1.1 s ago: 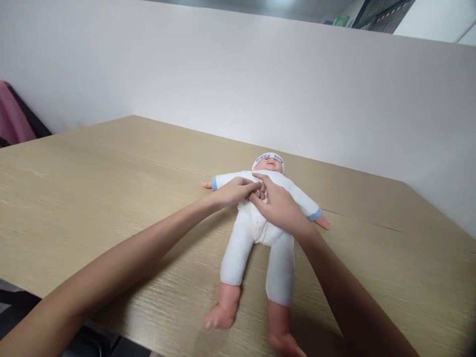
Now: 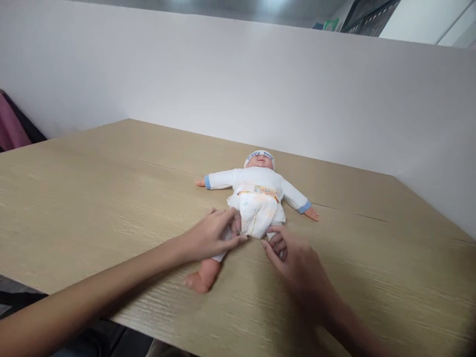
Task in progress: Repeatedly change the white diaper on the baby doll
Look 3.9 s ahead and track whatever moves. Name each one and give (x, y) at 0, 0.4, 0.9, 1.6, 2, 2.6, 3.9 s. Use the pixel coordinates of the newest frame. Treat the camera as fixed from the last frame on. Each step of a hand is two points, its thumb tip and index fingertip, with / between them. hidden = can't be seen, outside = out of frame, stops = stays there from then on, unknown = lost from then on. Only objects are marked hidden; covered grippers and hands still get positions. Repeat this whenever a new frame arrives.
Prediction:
baby doll in white outfit: (256, 201) (256, 201) (256, 201) (256, 201) (256, 201) (255, 201) outside
white diaper with orange print: (255, 212) (255, 209) (254, 210) (253, 211) (254, 211) (254, 210) outside
left hand: (248, 238)/(239, 232) (251, 228)/(235, 230) (246, 227)/(236, 226) (250, 223)/(244, 220) (242, 216)/(240, 215) (231, 183)/(226, 173) outside
right hand: (264, 244)/(265, 242) (259, 236)/(260, 238) (254, 239)/(259, 231) (260, 230)/(262, 236) (265, 234)/(265, 228) (284, 197)/(287, 186) outside

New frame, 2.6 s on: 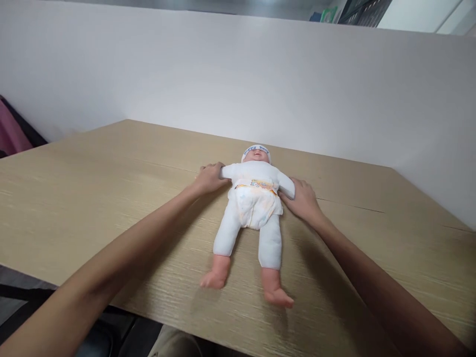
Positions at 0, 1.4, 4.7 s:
baby doll in white outfit: (254, 196) outside outside
white diaper with orange print: (254, 205) outside outside
left hand: (230, 180)/(225, 169) outside unknown
right hand: (282, 191)/(285, 181) outside outside

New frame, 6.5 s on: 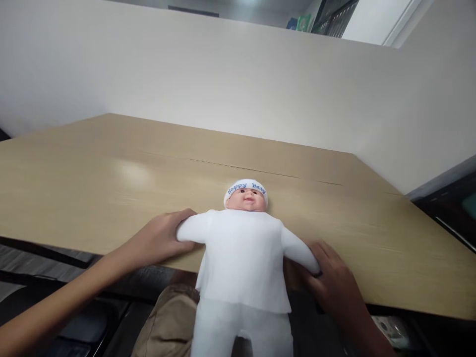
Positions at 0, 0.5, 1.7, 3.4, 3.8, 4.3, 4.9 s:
baby doll in white outfit: (243, 288) (239, 211) (242, 167) stops
white diaper with orange print: hidden hidden hidden outside (235, 311) (235, 337) (227, 286)
left hand: (194, 240)/(199, 224) (206, 188)/(198, 184) (207, 160)/(202, 151) outside (225, 350)/(226, 330) outside/(221, 337) (201, 245)/(197, 236)
right hand: (296, 255)/(296, 247) (271, 198)/(272, 194) (274, 173)/(281, 158) unknown

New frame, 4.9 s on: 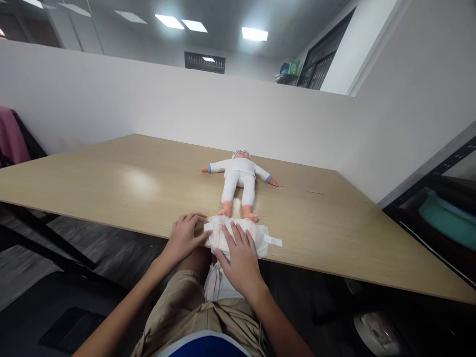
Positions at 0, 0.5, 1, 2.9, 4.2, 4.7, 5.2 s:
baby doll in white outfit: (239, 176) (239, 176) (239, 176) (233, 152) (236, 169) (234, 164) (234, 164)
white diaper with orange print: (228, 258) (226, 258) (228, 254) hidden (233, 193) (232, 194) (235, 186)
left hand: (209, 228)/(207, 223) (192, 228)/(193, 227) (203, 209)/(212, 203) (251, 160)/(252, 154) (208, 199)/(222, 196) (221, 208)/(225, 195) (226, 176)/(227, 178)

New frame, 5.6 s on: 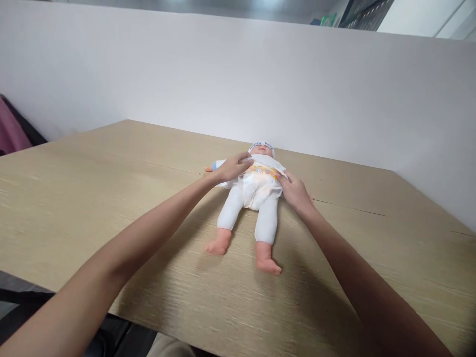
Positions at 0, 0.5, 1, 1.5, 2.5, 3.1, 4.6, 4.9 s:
white diaper with orange print: (258, 186) (255, 203) (255, 210) stops
left hand: (255, 160)/(250, 165) (254, 172)/(245, 182) (264, 172)/(263, 171) (286, 212)/(282, 198) (281, 215)/(281, 188) (224, 191)/(231, 186) (244, 183)/(238, 185) (244, 179)/(237, 184)
right hand: (273, 170)/(272, 176) (272, 180)/(269, 190) (295, 213)/(293, 210) (289, 217)/(297, 221) (269, 190)/(274, 196) (280, 207)/(272, 191) (248, 179)/(249, 167) (250, 182)/(248, 173)

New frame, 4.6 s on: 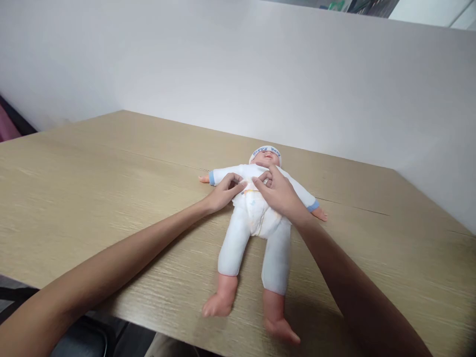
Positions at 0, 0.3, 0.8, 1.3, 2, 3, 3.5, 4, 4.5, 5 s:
white diaper with orange print: (259, 211) (259, 212) (262, 210) (263, 211) (263, 212) (263, 216) (264, 216) (262, 215) (262, 215) (266, 218)
left hand: (250, 181)/(243, 183) (250, 177)/(242, 181) (255, 260)/(250, 258) (257, 231)/(241, 230) (253, 229)/(249, 230) (255, 228)/(245, 219) (256, 224)/(250, 222) (255, 224)/(250, 221) (254, 223)/(249, 220) (256, 225)/(250, 225)
right hand: (254, 178)/(254, 165) (256, 181)/(253, 171) (266, 242)/(262, 243) (266, 234)/(271, 242) (263, 248)/(262, 236) (275, 238)/(275, 233) (279, 236)/(275, 234) (266, 246)/(268, 239) (271, 238)/(277, 229) (280, 233)/(285, 234)

